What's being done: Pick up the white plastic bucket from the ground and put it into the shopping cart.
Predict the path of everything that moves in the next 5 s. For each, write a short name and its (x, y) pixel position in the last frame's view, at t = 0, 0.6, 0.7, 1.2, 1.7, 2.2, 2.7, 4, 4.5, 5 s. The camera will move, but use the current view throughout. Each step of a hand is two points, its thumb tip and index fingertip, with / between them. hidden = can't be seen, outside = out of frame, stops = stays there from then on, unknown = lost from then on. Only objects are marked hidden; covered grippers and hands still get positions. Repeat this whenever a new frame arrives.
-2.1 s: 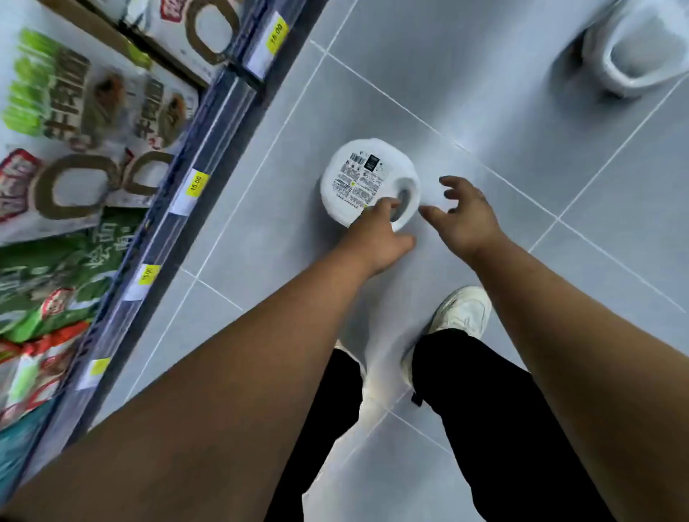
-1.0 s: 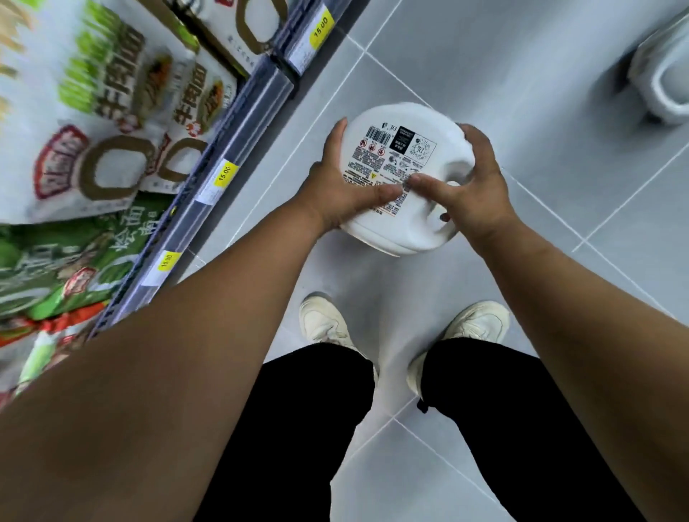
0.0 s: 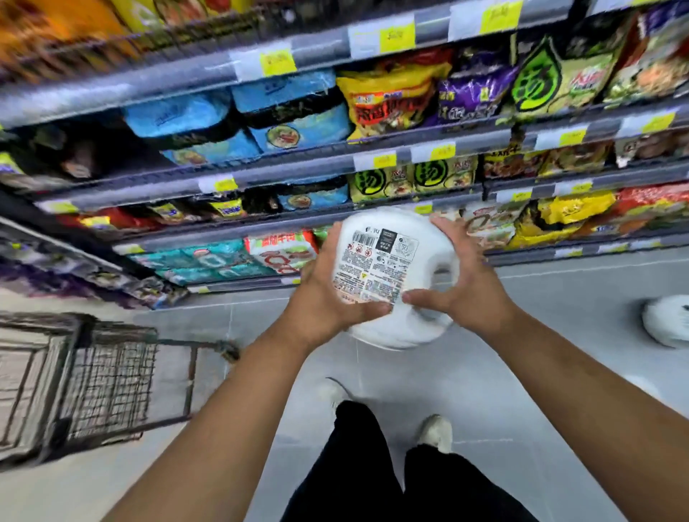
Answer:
white plastic bucket with handle: (394, 278) outside outside outside outside outside outside outside outside outside
left hand: (383, 312)/(334, 229) (34, 457)/outside outside outside outside outside (16, 384)/(3, 366) (21, 379)/outside (16, 372)/outside (13, 372)/outside
right hand: (392, 303)/(418, 221) (18, 439)/outside outside outside outside outside (10, 373)/(17, 340) (38, 371)/(18, 346) (34, 359)/(28, 331) (36, 366)/(30, 329)

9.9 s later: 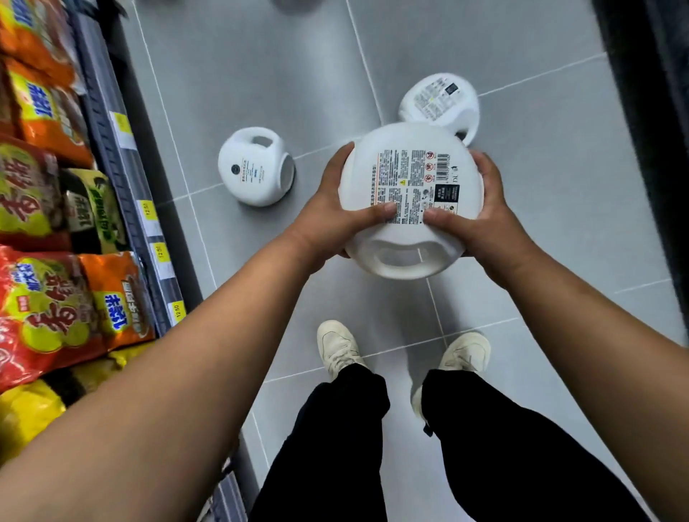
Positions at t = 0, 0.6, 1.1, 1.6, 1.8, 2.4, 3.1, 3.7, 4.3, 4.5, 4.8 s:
white plastic bucket with handle: (410, 199) hidden hidden hidden hidden hidden outside outside outside outside outside

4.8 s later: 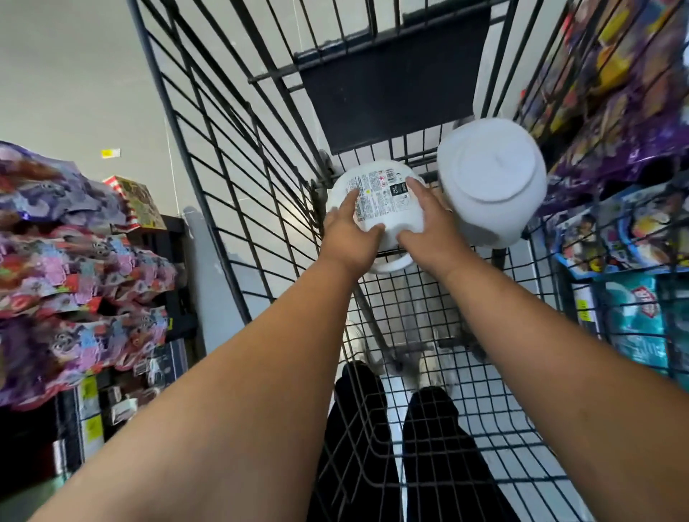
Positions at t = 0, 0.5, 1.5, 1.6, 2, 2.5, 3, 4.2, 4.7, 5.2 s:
left hand: (379, 227)/(358, 190) (485, 243)/(485, 192) unknown
right hand: (401, 233)/(405, 179) (493, 276)/(531, 217) unknown

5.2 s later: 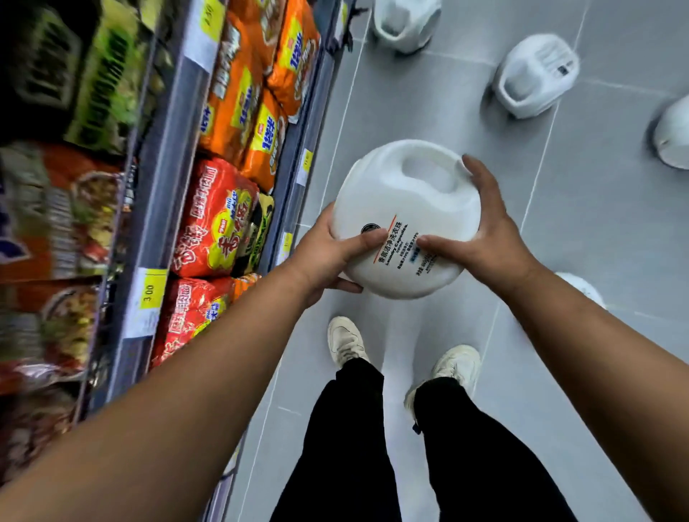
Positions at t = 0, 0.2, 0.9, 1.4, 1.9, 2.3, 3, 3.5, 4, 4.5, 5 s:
white plastic bucket with handle: (406, 219) (397, 240) hidden hidden hidden hidden hidden outside outside outside outside
left hand: (385, 236)/(362, 210) (369, 285)/(327, 234) unknown
right hand: (417, 242)/(460, 159) (438, 299)/(474, 133) unknown

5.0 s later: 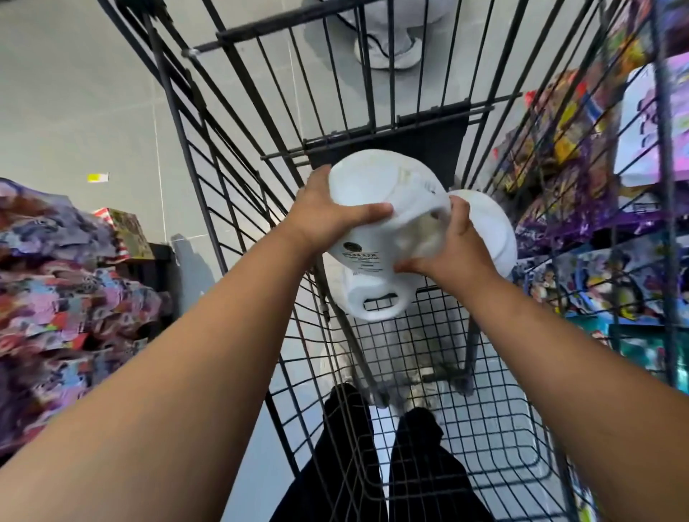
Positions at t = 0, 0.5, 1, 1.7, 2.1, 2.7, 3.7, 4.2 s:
white plastic bucket with handle: (388, 212) (375, 215) (355, 204) (355, 204) hidden hidden hidden hidden
left hand: (399, 209)/(347, 180) (376, 237)/(320, 162) (428, 301)/(427, 202) outside unknown
right hand: (388, 266)/(441, 200) (389, 263)/(428, 202) (457, 315)/(514, 252) unknown

